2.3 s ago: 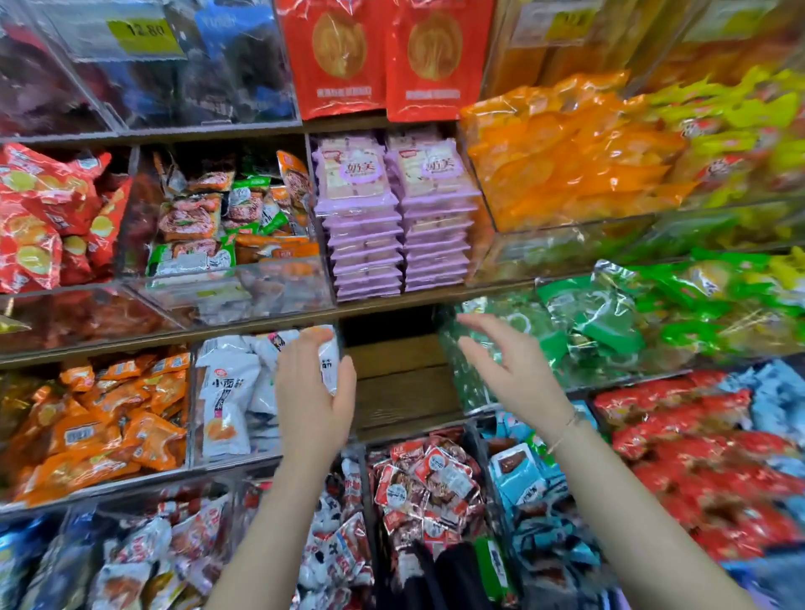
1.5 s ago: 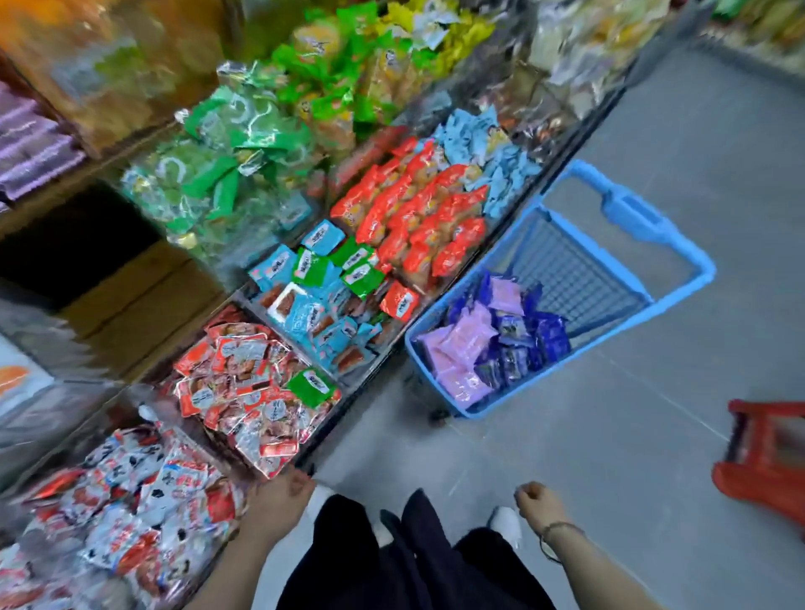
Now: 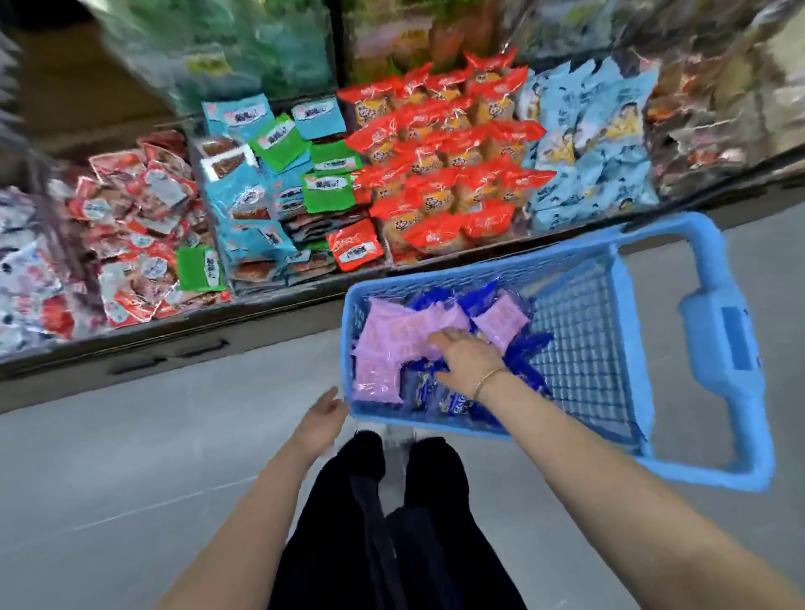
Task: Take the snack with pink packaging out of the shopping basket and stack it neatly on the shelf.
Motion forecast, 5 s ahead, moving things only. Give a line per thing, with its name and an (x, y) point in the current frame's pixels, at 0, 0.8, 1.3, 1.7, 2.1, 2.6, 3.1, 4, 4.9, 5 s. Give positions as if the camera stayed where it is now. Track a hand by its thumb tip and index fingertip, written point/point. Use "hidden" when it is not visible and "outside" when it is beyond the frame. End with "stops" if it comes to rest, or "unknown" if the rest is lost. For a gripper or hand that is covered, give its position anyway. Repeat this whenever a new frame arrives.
pink snack packet: (385, 331) (375, 339) (391, 370) (348, 365) (359, 350) (373, 392) hidden hidden hidden hidden
pink snack packet: (425, 330) (390, 320) (442, 353) (429, 334) (390, 346) (398, 386) (381, 349) (333, 401) (397, 379) (398, 376)
pink snack packet: (501, 322) (501, 322) (501, 322) (501, 322) (501, 322) (501, 322) (501, 322) (517, 311) (453, 342) (453, 344)
left hand: (348, 402)/(339, 387) (356, 411)/(338, 398) (376, 372)/(380, 379) (335, 382)/(338, 382) (388, 377)/(364, 361) (379, 400)/(370, 354) (388, 347)/(379, 339) (335, 393)/(337, 384) (403, 372)/(399, 362) (405, 372)/(398, 361)
right hand: (438, 372)/(431, 333) (394, 349)/(384, 306) (433, 366)/(430, 341) (441, 353)/(429, 325) (395, 377)/(391, 358) (405, 398)/(389, 352) (405, 340)/(392, 347) (522, 306)/(522, 317) (471, 330)/(456, 324) (468, 340)/(454, 333)

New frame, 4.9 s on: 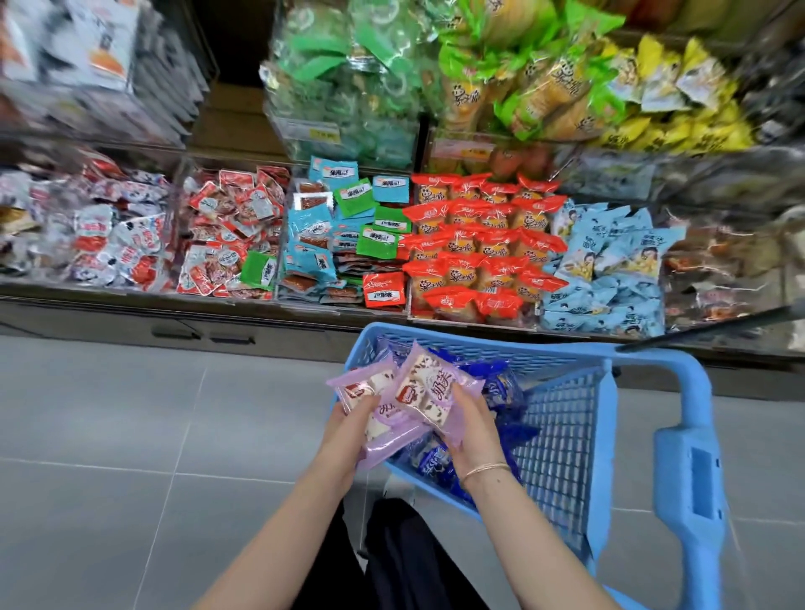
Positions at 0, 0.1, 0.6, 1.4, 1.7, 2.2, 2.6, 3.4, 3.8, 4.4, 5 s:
pink snack packet: (375, 405) (377, 404) (384, 426) (290, 469) (291, 454) (193, 422) (6, 403) (2, 123) outside outside outside
pink snack packet: (431, 389) (431, 392) (371, 388) (258, 439) (260, 429) (134, 396) outside outside outside outside outside
pink snack packet: (435, 381) (435, 381) (435, 381) (443, 391) (451, 399) (406, 381) (287, 374) (150, 26) outside outside outside
left hand: (380, 398)/(381, 391) (382, 399)/(381, 391) (384, 403)/(381, 390) (275, 445)/(279, 430) (276, 428)/(283, 421) (180, 394)/(196, 382) outside/(13, 363) outside/(12, 94) outside outside outside
right hand: (449, 384)/(440, 376) (445, 392)/(436, 384) (403, 397)/(409, 411) (418, 389)/(428, 394) (449, 405)/(451, 404) (394, 409)/(400, 383) (280, 401)/(295, 380) (178, 48)/(161, 32) outside outside outside

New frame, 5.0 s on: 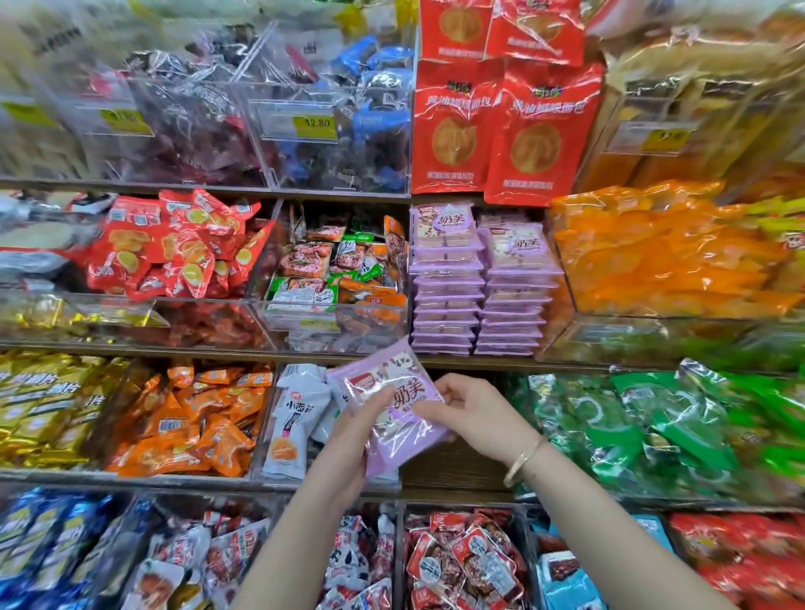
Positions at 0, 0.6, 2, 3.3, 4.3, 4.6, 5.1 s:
pink snack packet: hidden hidden (396, 387) (442, 203) (465, 210) stops
pink snack packet: (405, 435) (385, 414) (438, 294) (501, 222) stops
pink snack packet: (390, 400) (526, 210) (512, 231) hidden hidden hidden hidden
left hand: (401, 388)/(403, 383) (390, 422)/(387, 410) (385, 363)/(394, 364) (450, 207)/(434, 192) (488, 264)/(468, 202) (478, 258)/(470, 205) (492, 250)/(473, 181)
right hand: (409, 405)/(418, 408) (548, 222)/(540, 221) (464, 287)/(458, 285) (513, 206)/(535, 193) (511, 274)/(508, 210) (511, 260)/(509, 203) (500, 264)/(513, 188)

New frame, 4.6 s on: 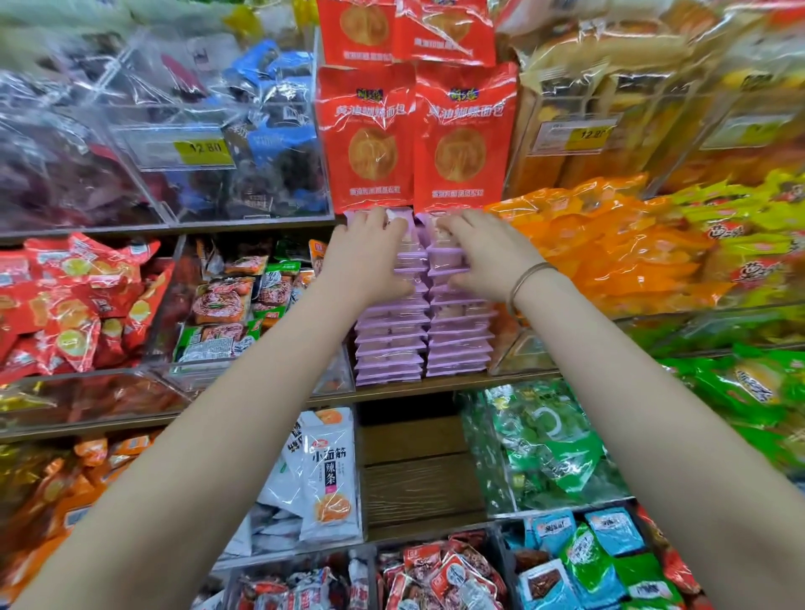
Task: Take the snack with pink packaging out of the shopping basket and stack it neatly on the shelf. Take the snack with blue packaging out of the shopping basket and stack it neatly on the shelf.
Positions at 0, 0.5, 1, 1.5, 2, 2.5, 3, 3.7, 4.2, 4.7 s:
pink snack packet: hidden hidden hidden outside outside outside outside outside (466, 533) (369, 238)
pink snack packet: hidden hidden outside outside outside outside outside outside (659, 544) (475, 234)
left hand: (413, 281)/(398, 223) (425, 275)/(394, 200) outside outside outside outside outside outside (473, 538)/(451, 518) (366, 232)/(358, 233)
right hand: (449, 279)/(439, 218) (434, 291)/(438, 204) outside outside outside outside outside outside (665, 562)/(669, 539) (487, 236)/(484, 224)

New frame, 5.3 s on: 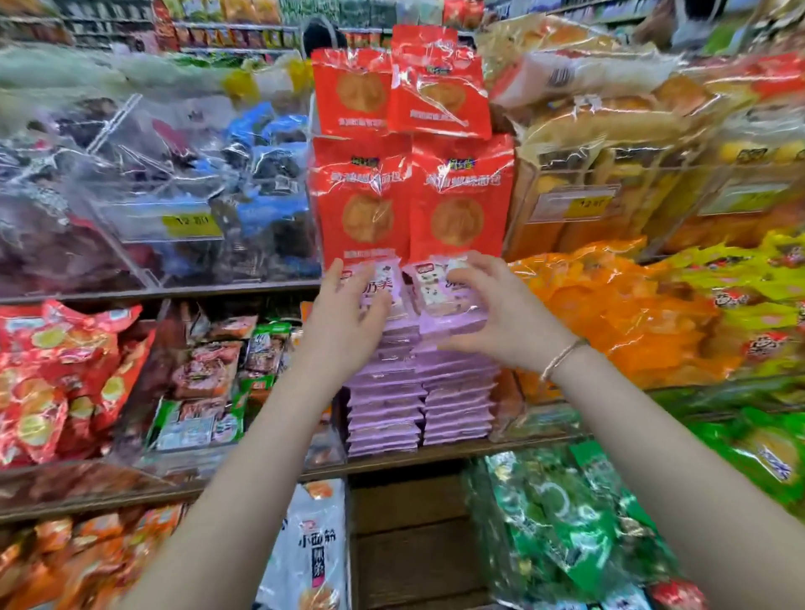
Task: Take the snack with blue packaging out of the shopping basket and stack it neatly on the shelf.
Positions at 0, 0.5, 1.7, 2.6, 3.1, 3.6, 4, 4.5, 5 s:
pink snack packet: (377, 292) (386, 284) (391, 281) hidden hidden hidden hidden hidden hidden
left hand: (383, 289)/(371, 263) (391, 285)/(377, 260) (405, 285)/(387, 274) outside outside outside outside outside outside
right hand: (432, 343)/(443, 278) (438, 328)/(451, 270) (447, 329)/(456, 272) outside outside outside outside outside outside

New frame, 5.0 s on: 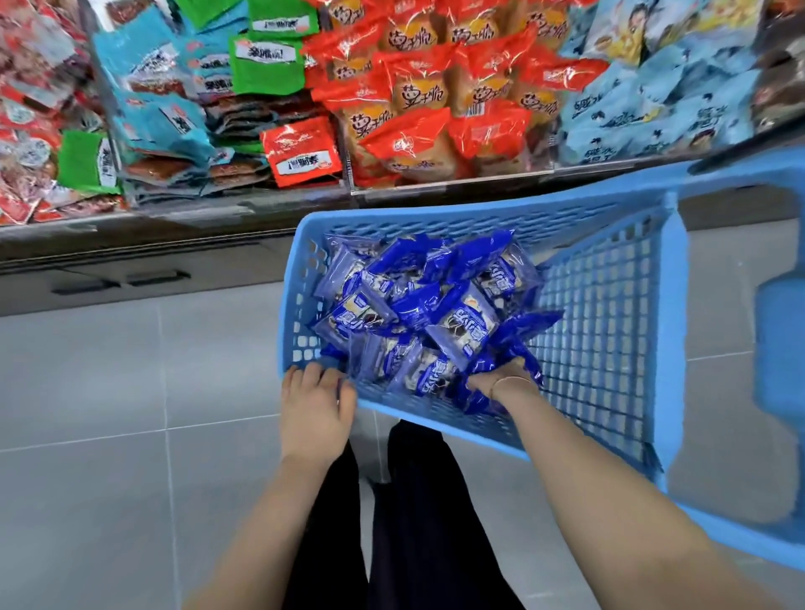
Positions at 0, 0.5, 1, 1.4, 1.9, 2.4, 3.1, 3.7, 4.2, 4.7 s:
blue snack packet: (484, 381) (462, 348) (346, 343) (351, 326) (356, 303) (381, 332) (396, 374) hidden hidden hidden
blue snack packet: (463, 325) (465, 322) (466, 319) (461, 322) (441, 320) (439, 338) (431, 371) (385, 356) (386, 350) (372, 351)
blue snack packet: (526, 328) (526, 328) (526, 328) (526, 328) (526, 328) (526, 328) (526, 328) (513, 328) (519, 309) (399, 327)
left hand: (343, 380)/(337, 394) (421, 348)/(438, 355) (342, 340)/(341, 330) (334, 334)/(338, 331) (361, 335)/(353, 324) (373, 334)/(373, 323) (419, 367)/(411, 350) (389, 347)/(386, 342) (361, 323)/(381, 332) (422, 333)/(397, 324)
right hand: (467, 385)/(515, 369) (475, 365)/(482, 328) (449, 318)/(486, 320) (457, 320)/(501, 331) (439, 328)/(435, 328) (440, 341)/(440, 313) (425, 356)/(426, 327) (520, 300)/(528, 310) (528, 342)/(574, 289) (410, 377)/(437, 338)

